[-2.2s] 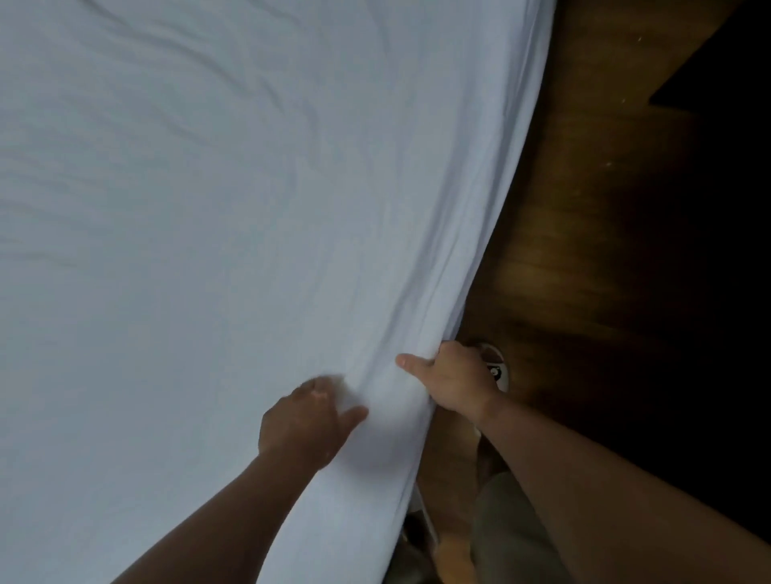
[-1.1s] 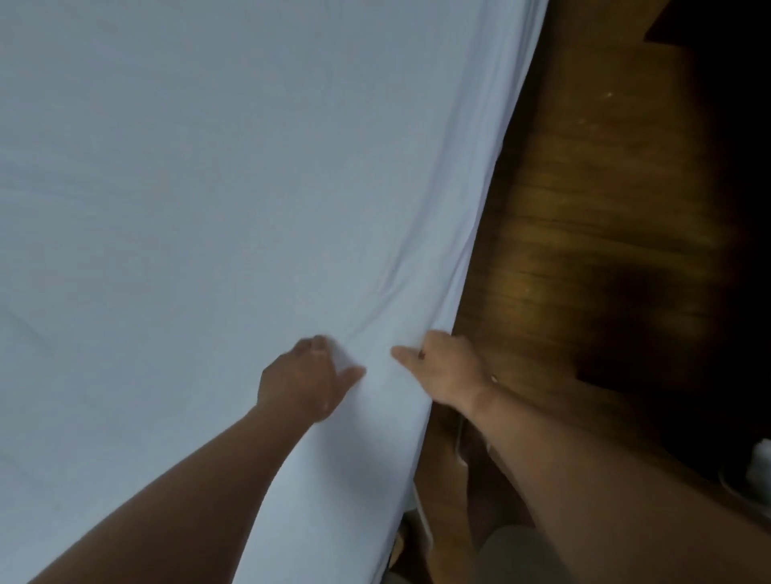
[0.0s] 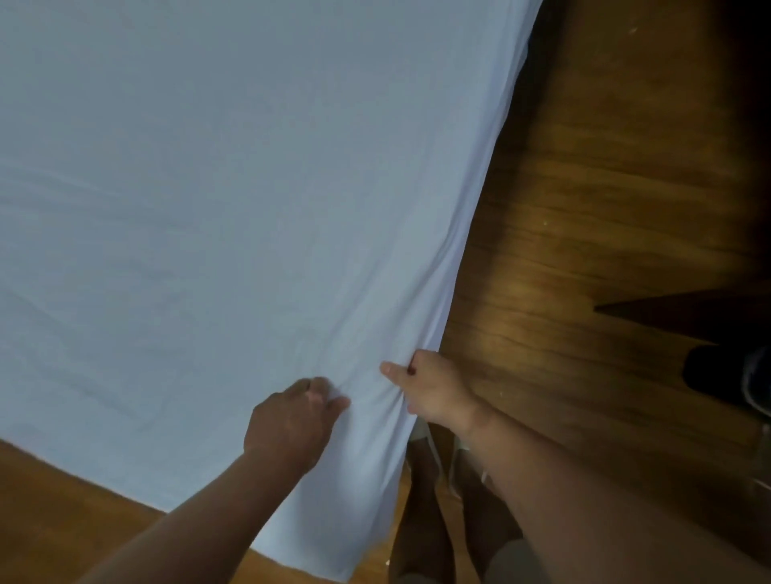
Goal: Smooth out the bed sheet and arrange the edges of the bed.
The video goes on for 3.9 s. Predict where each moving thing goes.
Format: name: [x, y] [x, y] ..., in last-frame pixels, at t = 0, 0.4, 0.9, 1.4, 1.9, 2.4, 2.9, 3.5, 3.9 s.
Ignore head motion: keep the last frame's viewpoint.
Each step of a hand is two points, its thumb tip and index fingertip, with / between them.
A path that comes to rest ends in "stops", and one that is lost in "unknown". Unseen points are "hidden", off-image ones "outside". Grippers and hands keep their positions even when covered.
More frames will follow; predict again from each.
white bed sheet: [241, 229] [229, 265] [116, 316] [114, 328] [82, 251] [43, 241] outside outside outside
left hand: [346, 397]/[321, 405] [357, 403]/[341, 420] [188, 489]/[196, 427] [161, 455]/[158, 454] [54, 417]/[79, 375] [14, 343]/[6, 348] outside outside outside
right hand: [382, 362]/[392, 376] [416, 377]/[443, 401] [201, 524]/[216, 474] [221, 474]/[228, 489] [85, 467]/[105, 430] [48, 376]/[52, 378] outside/[1, 403] outside outside

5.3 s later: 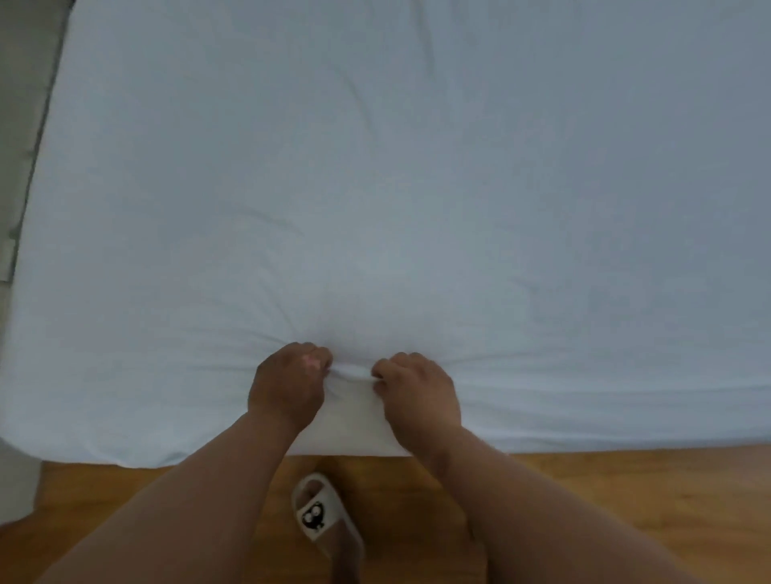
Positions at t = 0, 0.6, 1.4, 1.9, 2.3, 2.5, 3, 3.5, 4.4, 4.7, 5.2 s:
white bed sheet: [398, 229] [297, 208] [247, 208] [191, 233] [201, 246] [199, 235] [189, 189] [181, 135] [182, 102] [181, 50] [178, 24]
left hand: [314, 371]/[323, 371] [187, 417]/[198, 374] [134, 378]/[151, 373] [56, 372]/[30, 344] [41, 347]/[54, 341] [25, 367]/[17, 381] [24, 206]/[58, 195] [54, 183]/[48, 180] [37, 108]/[45, 113] [69, 53]/[71, 54] [76, 62]/[82, 70]
right hand: [382, 382]/[377, 381] [254, 425]/[263, 385] [191, 402]/[185, 392] [110, 398]/[113, 389] [101, 408]/[106, 401] [94, 420]/[98, 415] outside [28, 238]/[18, 229] [1, 169]/[21, 162] [48, 95]/[61, 97] [48, 98]/[47, 108]

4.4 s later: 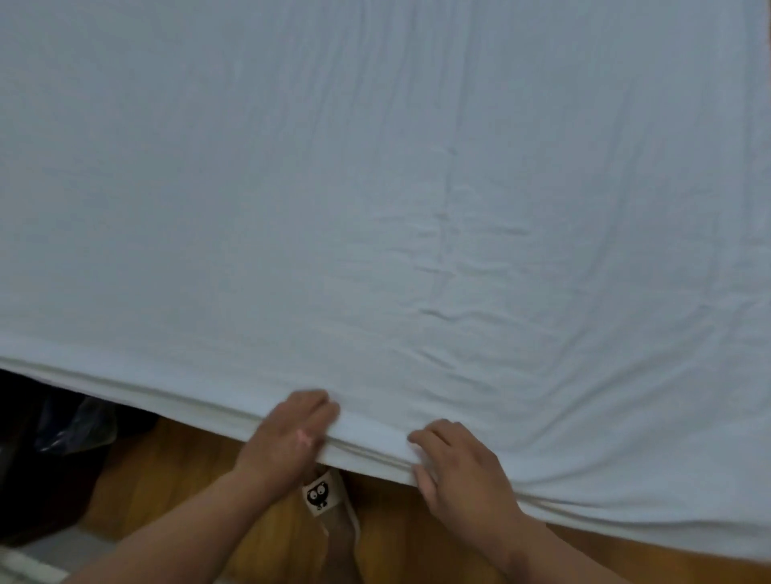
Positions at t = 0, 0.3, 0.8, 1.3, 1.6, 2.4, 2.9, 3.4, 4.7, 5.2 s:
white bed sheet: [404, 235] [318, 249] [289, 244] [186, 224] [137, 227] [105, 219] [41, 215] [23, 217] [28, 194] outside
left hand: [325, 434]/[338, 422] [241, 404]/[248, 398] [247, 406]/[255, 408] [87, 373]/[108, 341] [80, 349]/[98, 349] [36, 362]/[64, 343] outside outside outside outside
right hand: [416, 479]/[410, 453] [303, 426]/[307, 415] [302, 433]/[309, 444] [161, 402]/[167, 385] [146, 385]/[145, 379] [95, 396]/[106, 381] [17, 341]/[19, 339] outside/[6, 344] outside outside

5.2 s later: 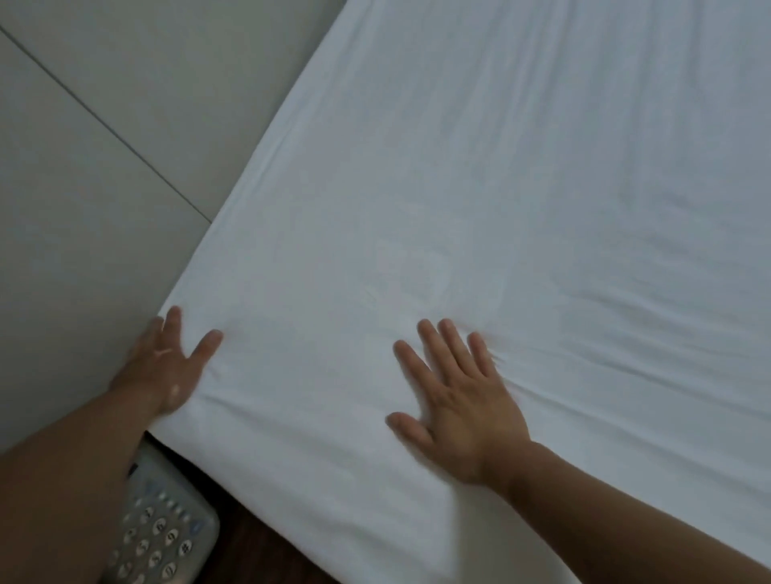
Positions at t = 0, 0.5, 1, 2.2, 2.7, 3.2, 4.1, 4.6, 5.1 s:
white bed sheet: [494, 277] [584, 336] outside outside outside outside outside outside outside
left hand: [216, 333]/[172, 313] [616, 466]/[616, 389] outside unknown
right hand: [392, 412]/[402, 341] [660, 454]/[694, 383] outside unknown

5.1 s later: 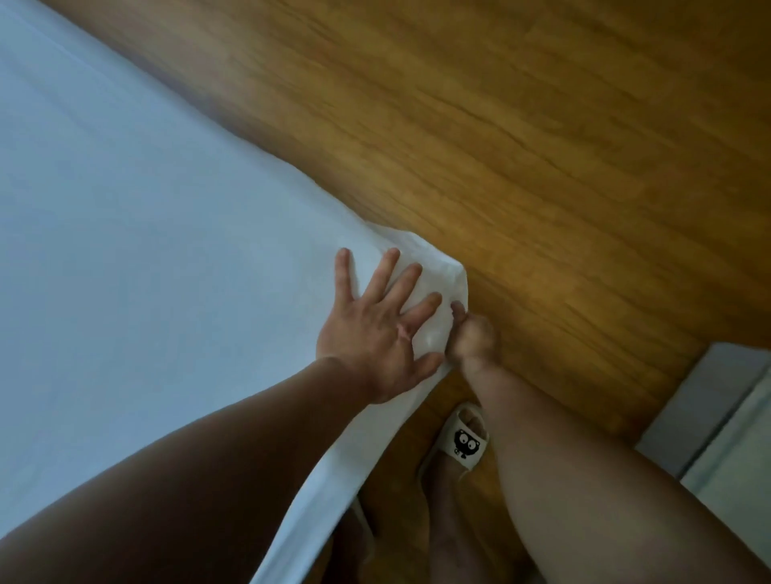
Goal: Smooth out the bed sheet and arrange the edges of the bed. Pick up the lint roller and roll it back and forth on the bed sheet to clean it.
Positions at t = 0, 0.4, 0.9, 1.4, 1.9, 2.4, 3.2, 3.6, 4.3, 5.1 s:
white bed sheet: [175, 277] [174, 504] stops
left hand: [446, 350]/[433, 292] [439, 330]/[416, 266] [219, 269]/[227, 302] outside outside outside outside outside outside outside
right hand: [455, 300]/[447, 332] [560, 343]/[574, 327] outside outside outside outside outside outside outside outside

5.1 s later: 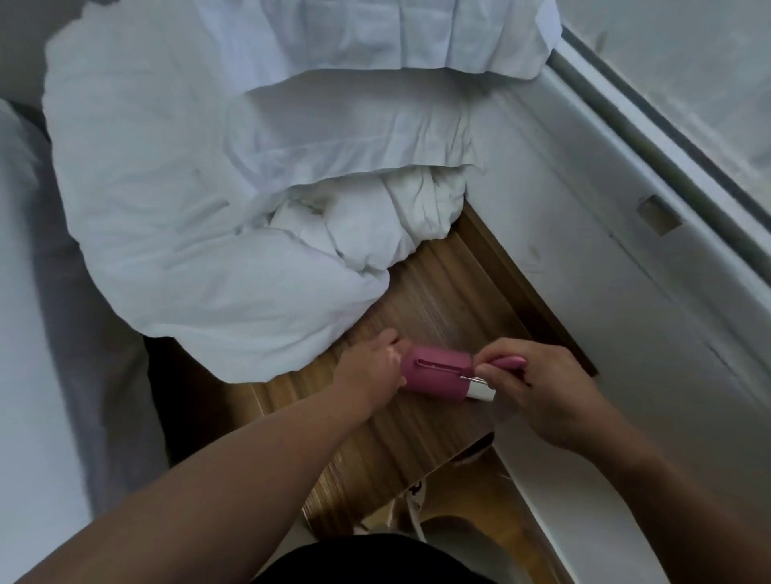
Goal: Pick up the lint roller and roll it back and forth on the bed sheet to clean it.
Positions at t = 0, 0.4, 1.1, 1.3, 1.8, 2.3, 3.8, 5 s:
lint roller with pink handle: [476, 377] [584, 422] [251, 501] [134, 551] outside outside outside outside
left hand: [407, 379]/[408, 345] [411, 387]/[406, 349] [206, 553]/[205, 509] outside/[78, 578] outside outside outside outside
right hand: [479, 373]/[473, 372] [641, 419]/[633, 430] outside outside outside outside outside outside

